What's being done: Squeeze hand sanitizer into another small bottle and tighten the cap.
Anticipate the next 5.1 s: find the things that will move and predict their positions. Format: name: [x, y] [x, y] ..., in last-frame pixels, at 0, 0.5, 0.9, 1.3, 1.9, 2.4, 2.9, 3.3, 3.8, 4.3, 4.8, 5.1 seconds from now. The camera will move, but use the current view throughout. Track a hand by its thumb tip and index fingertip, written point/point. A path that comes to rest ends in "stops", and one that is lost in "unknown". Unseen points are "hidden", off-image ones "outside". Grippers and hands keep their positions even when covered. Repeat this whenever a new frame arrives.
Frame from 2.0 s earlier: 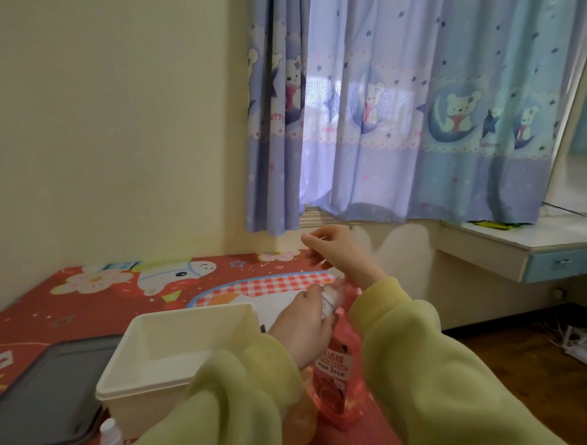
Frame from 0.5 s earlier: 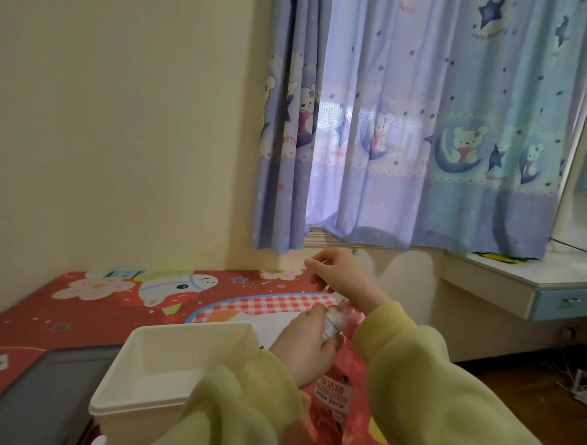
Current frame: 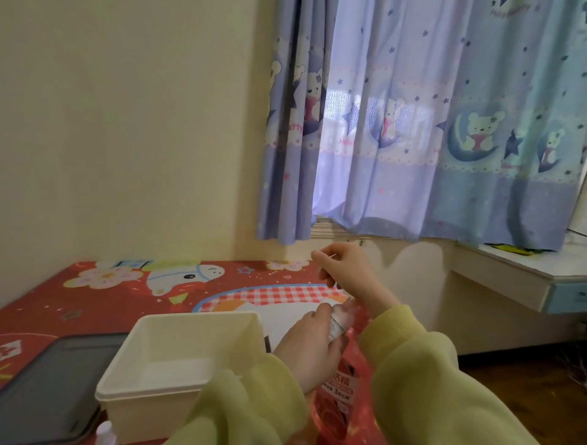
left hand: [344, 324]/[336, 311] [347, 319]/[338, 304] [348, 325]/[336, 311] [347, 322]/[336, 308] [346, 318]/[337, 299] [344, 324]/[334, 308] [346, 325]/[335, 310] [344, 318]/[334, 300] [343, 323]/[333, 308] [343, 327]/[333, 312] [345, 319]/[335, 305] [344, 327]/[332, 312]

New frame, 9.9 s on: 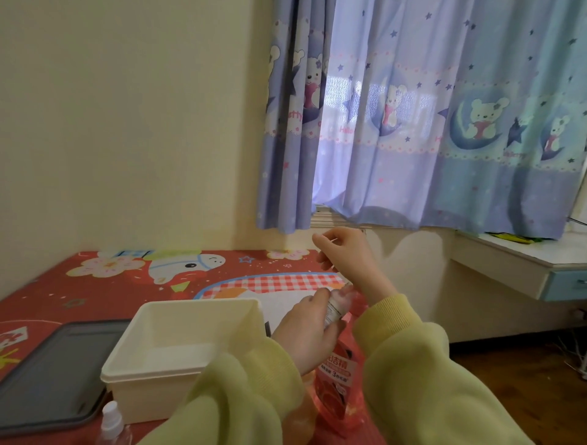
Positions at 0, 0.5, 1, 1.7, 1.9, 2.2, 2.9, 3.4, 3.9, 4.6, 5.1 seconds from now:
left hand: [343, 313]/[333, 297] [343, 310]/[334, 294] [342, 311]/[333, 298] [341, 311]/[332, 296] [342, 306]/[334, 291] [339, 311]/[331, 300] [338, 311]/[331, 299] [344, 309]/[336, 295] [343, 308]/[334, 293] [345, 306]/[339, 284] [339, 311]/[333, 293]

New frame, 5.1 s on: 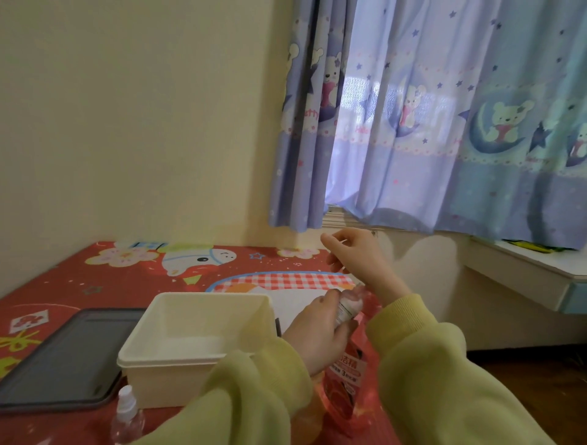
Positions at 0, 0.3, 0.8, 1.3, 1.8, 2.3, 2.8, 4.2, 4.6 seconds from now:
small clear bottle with white label: [347, 308] [345, 303] [344, 310] [346, 307] [341, 310] [298, 313] [214, 337] [167, 358] [186, 314]
white spray cap with dip tube: hidden hidden hidden hidden hidden outside outside outside [190, 371]
left hand: [352, 311]/[346, 292] [355, 307]/[346, 289] [352, 313]/[346, 295] [363, 311]/[348, 297] [362, 313]/[340, 304] [320, 314]/[298, 295] [238, 338]/[217, 308] [194, 356]/[169, 338] [213, 312]/[199, 285]
right hand: [325, 234]/[324, 248] [325, 232]/[324, 243] [325, 234]/[325, 246] [327, 231]/[326, 242] [342, 225]/[332, 234] [347, 209]/[337, 220] [254, 318]/[249, 332] outside [196, 359]/[205, 370]

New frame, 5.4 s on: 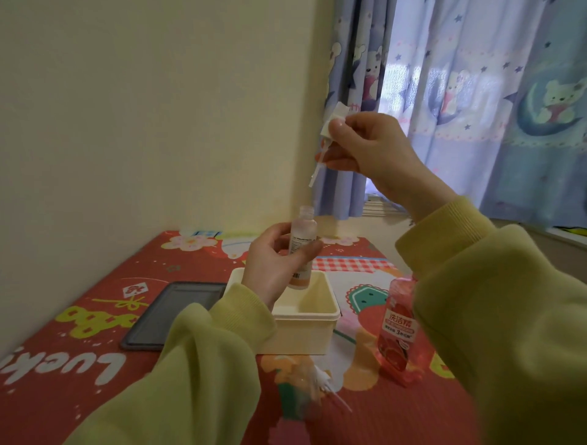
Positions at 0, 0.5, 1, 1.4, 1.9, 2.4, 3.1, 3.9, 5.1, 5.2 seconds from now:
small clear bottle with white label: [302, 248] [299, 249] [296, 247] [293, 248] [292, 250] [293, 252] [294, 254] [293, 258] [302, 258] [300, 259]
white spray cap with dip tube: [334, 125] [316, 153] [303, 190] [299, 199] [301, 199] [297, 201] [299, 206] [298, 208] [308, 210] [306, 212]
left hand: [322, 239]/[308, 223] [319, 240]/[305, 223] [316, 236]/[303, 220] [314, 238]/[302, 223] [312, 242]/[297, 224] [313, 244]/[297, 224] [314, 245]/[298, 227] [314, 249]/[296, 229] [326, 249]/[308, 229] [324, 250]/[308, 230]
right hand: [331, 119]/[327, 138] [312, 151]/[306, 164] [298, 189]/[296, 196] [295, 200]/[291, 204] [291, 197]/[296, 208] [282, 205]/[288, 186] [291, 193]/[296, 176] [284, 205]/[296, 194] [299, 209]/[303, 190] [307, 212]/[299, 194]

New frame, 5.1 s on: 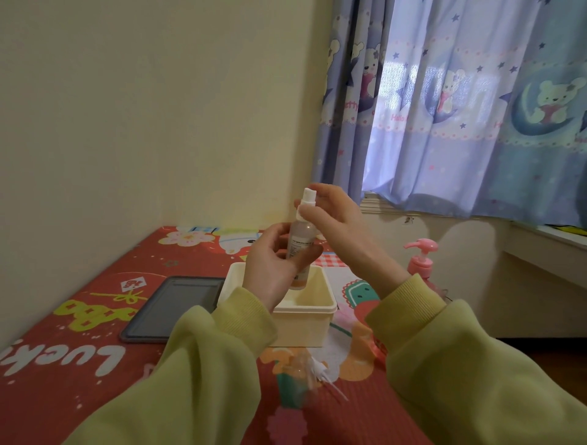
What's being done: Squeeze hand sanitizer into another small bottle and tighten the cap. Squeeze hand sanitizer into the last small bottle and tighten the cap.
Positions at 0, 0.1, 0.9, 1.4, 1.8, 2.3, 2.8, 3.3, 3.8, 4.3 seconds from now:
small clear bottle with white label: [301, 250] [300, 251] [297, 255] [293, 254] [290, 264] [267, 324] [260, 344] stops
white spray cap with dip tube: [307, 204] [305, 205] [303, 208] [299, 210] [296, 222] [269, 287] [263, 311] stops
left hand: [324, 242]/[307, 223] [323, 243]/[307, 224] [320, 246]/[304, 227] [317, 245]/[301, 231] [310, 257]/[296, 243] [270, 313]/[269, 312] [256, 331]/[259, 326] [255, 333]/[255, 326] [300, 358]/[292, 367] [316, 360]/[302, 368]
right hand: [298, 203]/[302, 184] [306, 205]/[299, 188] [293, 204]/[300, 193] [289, 212]/[289, 211] [285, 224]/[288, 222] [259, 291]/[265, 284] [255, 314]/[260, 307] [253, 317]/[261, 301] [313, 336]/[313, 343] [323, 348]/[323, 366]

